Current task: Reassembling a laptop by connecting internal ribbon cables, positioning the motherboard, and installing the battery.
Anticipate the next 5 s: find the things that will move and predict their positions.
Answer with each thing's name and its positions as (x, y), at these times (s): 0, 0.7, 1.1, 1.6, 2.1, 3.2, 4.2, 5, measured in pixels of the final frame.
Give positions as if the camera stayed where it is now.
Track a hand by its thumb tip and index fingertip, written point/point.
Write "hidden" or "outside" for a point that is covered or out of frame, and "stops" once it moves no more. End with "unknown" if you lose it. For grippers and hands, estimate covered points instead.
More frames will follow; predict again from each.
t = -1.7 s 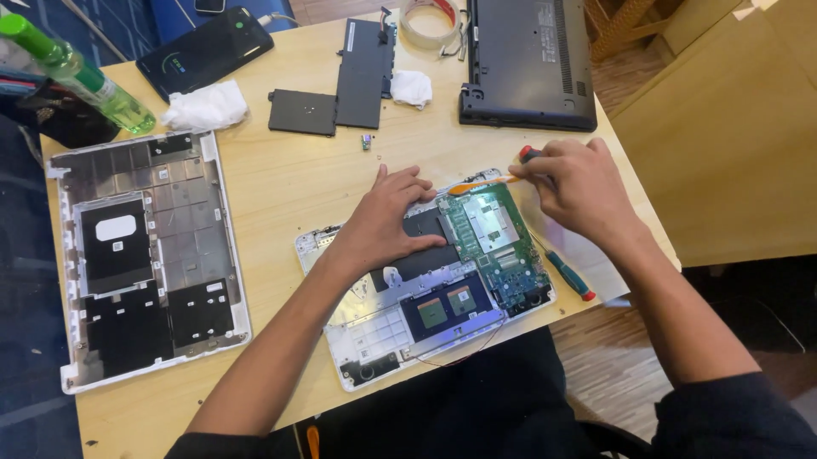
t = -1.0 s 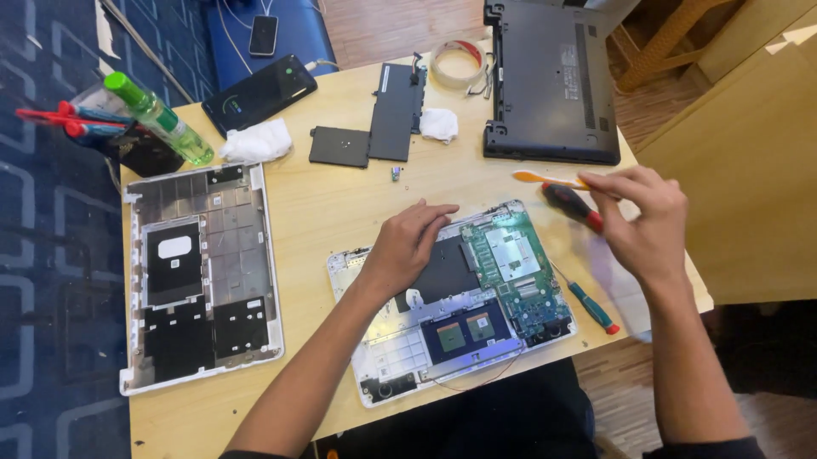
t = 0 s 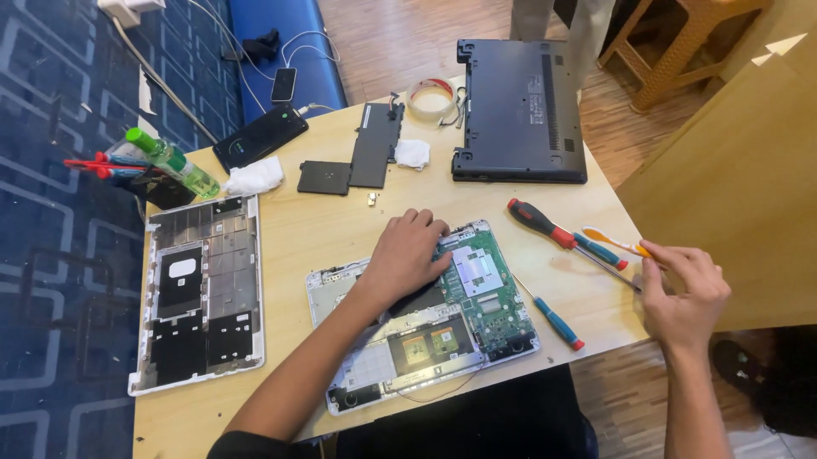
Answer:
orange and white toothbrush: (637, 251) (634, 248) (644, 247) (634, 244) (641, 244) (414, 357) (459, 349) (428, 317)
open white laptop with green motherboard: (424, 316) (424, 316) (424, 316) (424, 316) (424, 316) (417, 312) (411, 313) (407, 318)
left hand: (452, 252)/(446, 235) (413, 258)/(417, 220) (386, 235)/(399, 224) (410, 251)/(422, 245) (411, 250)/(421, 246) (369, 375)/(321, 301) (376, 405)/(334, 314) (348, 392)/(298, 319)
right hand: (649, 256)/(645, 246) (646, 254)/(641, 246) (659, 258)/(653, 250) (651, 254)/(644, 249) (657, 255)/(652, 247) (421, 389)/(431, 386) (465, 374)/(469, 380) (440, 339)/(442, 325)

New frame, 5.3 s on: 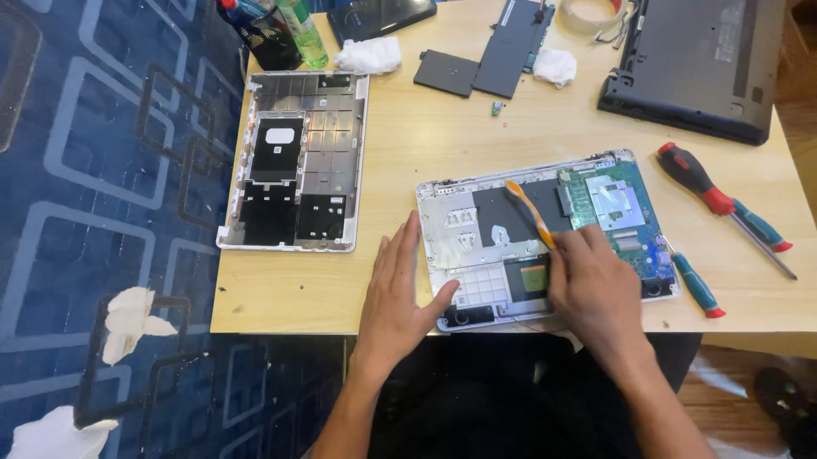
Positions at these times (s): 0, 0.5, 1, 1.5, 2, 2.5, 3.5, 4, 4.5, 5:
orange and white toothbrush: (545, 236) (484, 243) (444, 229) (729, 276) (749, 286) (712, 250) stops
open white laptop with green motherboard: (546, 240) (549, 238) (557, 238) (545, 235) (538, 232) (535, 234) (528, 231) stops
left hand: (463, 284)/(415, 211) (471, 337)/(422, 244) (472, 331)/(434, 248) (460, 303)/(458, 251) (516, 314)/(530, 261) (514, 321)/(521, 299) (519, 271)/(514, 266) (556, 281)/(550, 276) (557, 291)/(552, 287) (564, 284)/(571, 276)
right hand: (553, 253)/(555, 243) (494, 259)/(500, 251) (446, 256)/(451, 241) (739, 297)/(735, 283) (757, 305)/(755, 300) (766, 259)/(757, 254) (757, 270)/(747, 264) (752, 267)/(742, 263) stops

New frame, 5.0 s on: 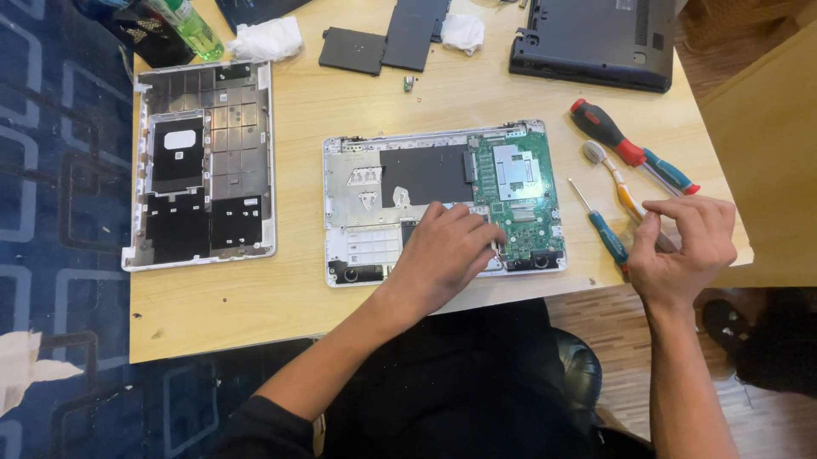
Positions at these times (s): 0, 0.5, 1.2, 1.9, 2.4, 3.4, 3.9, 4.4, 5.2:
black L-shaped laptop battery: (403, 36) (403, 36) (403, 36) (403, 36) (403, 36) (403, 36) (398, 30) (367, 32) (443, 78)
left hand: (493, 253)/(498, 244) (439, 281)/(444, 236) (390, 283)/(389, 273) (390, 285)/(390, 263) (373, 244)/(380, 221) (401, 150)/(408, 122) (360, 92)/(370, 11) (343, 98)/(329, 46) (342, 148)/(371, 93)
right hand: (658, 211)/(648, 208) (686, 226)/(675, 214) (426, 267)/(418, 269) (472, 252)/(459, 257) (758, 316)/(744, 304) (703, 197)/(686, 193) (696, 198)/(679, 188) (696, 200)/(677, 193) (675, 177)/(689, 136)

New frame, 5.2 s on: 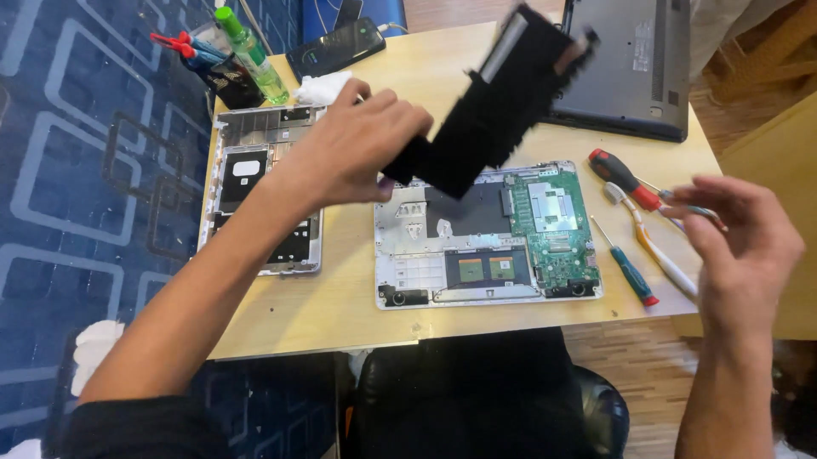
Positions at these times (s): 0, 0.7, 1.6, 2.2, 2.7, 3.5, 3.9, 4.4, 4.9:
black L-shaped laptop battery: (479, 125) (464, 218) (455, 238) (454, 260) (460, 256) (459, 246) (456, 239) (454, 248) (455, 254)
left hand: (390, 180)/(419, 136) (381, 205)/(438, 189) (378, 219)/(420, 205) (385, 236)/(423, 226) (426, 296)/(443, 255) (442, 291)/(454, 224) (436, 279)/(455, 228) (439, 289)/(457, 235) (445, 298)/(458, 247)
right hand: (688, 216)/(700, 180) (534, 247)/(550, 203) (544, 260)/(539, 210) (533, 293)/(532, 233) (530, 292)/(529, 237) (530, 274)/(532, 218) (522, 296)/(542, 246) (508, 316)/(499, 314) (508, 310)/(503, 307)

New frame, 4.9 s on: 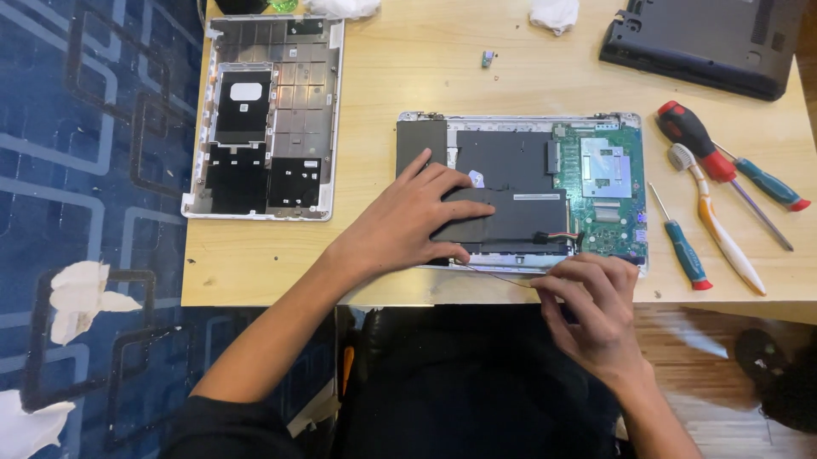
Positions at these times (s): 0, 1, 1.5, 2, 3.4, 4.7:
left hand: (471, 263)/(493, 208) (464, 216)/(479, 173) (407, 176)/(409, 136) (416, 157)/(426, 112) (423, 200)/(445, 144) (569, 274)/(569, 245)
right hand: (544, 284)/(540, 281) (536, 274)/(544, 263) (571, 262)/(561, 240) (557, 252)/(547, 252) (558, 248)/(560, 252) (616, 247)/(614, 248)

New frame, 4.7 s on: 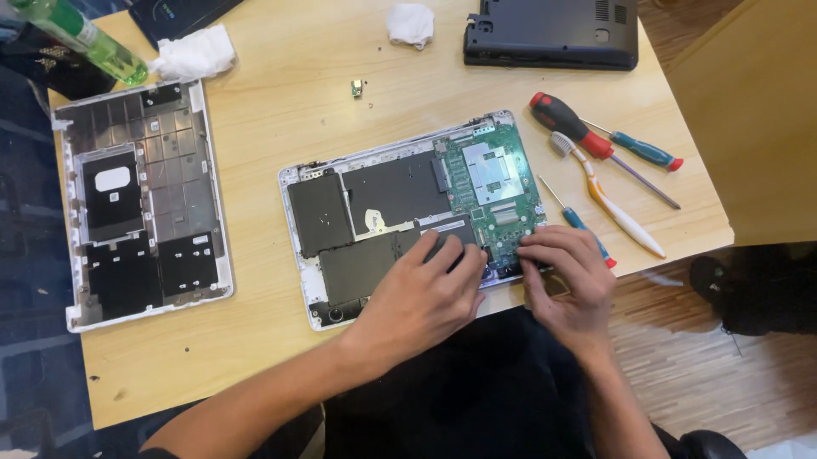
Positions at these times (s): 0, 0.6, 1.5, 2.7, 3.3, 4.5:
small green circuit board: (357, 88) (357, 88) (357, 88) (357, 88) (356, 79) (330, 294)
left hand: (482, 290)/(477, 261) (497, 309)/(494, 249) (506, 297)/(510, 252) (358, 276)/(361, 250) (358, 86)/(360, 77) (335, 304)/(338, 292)
right hand: (521, 251)/(518, 253) (527, 250)/(523, 251) (536, 250)/(530, 251) (650, 210)/(651, 195) (628, 198)/(622, 203) unknown

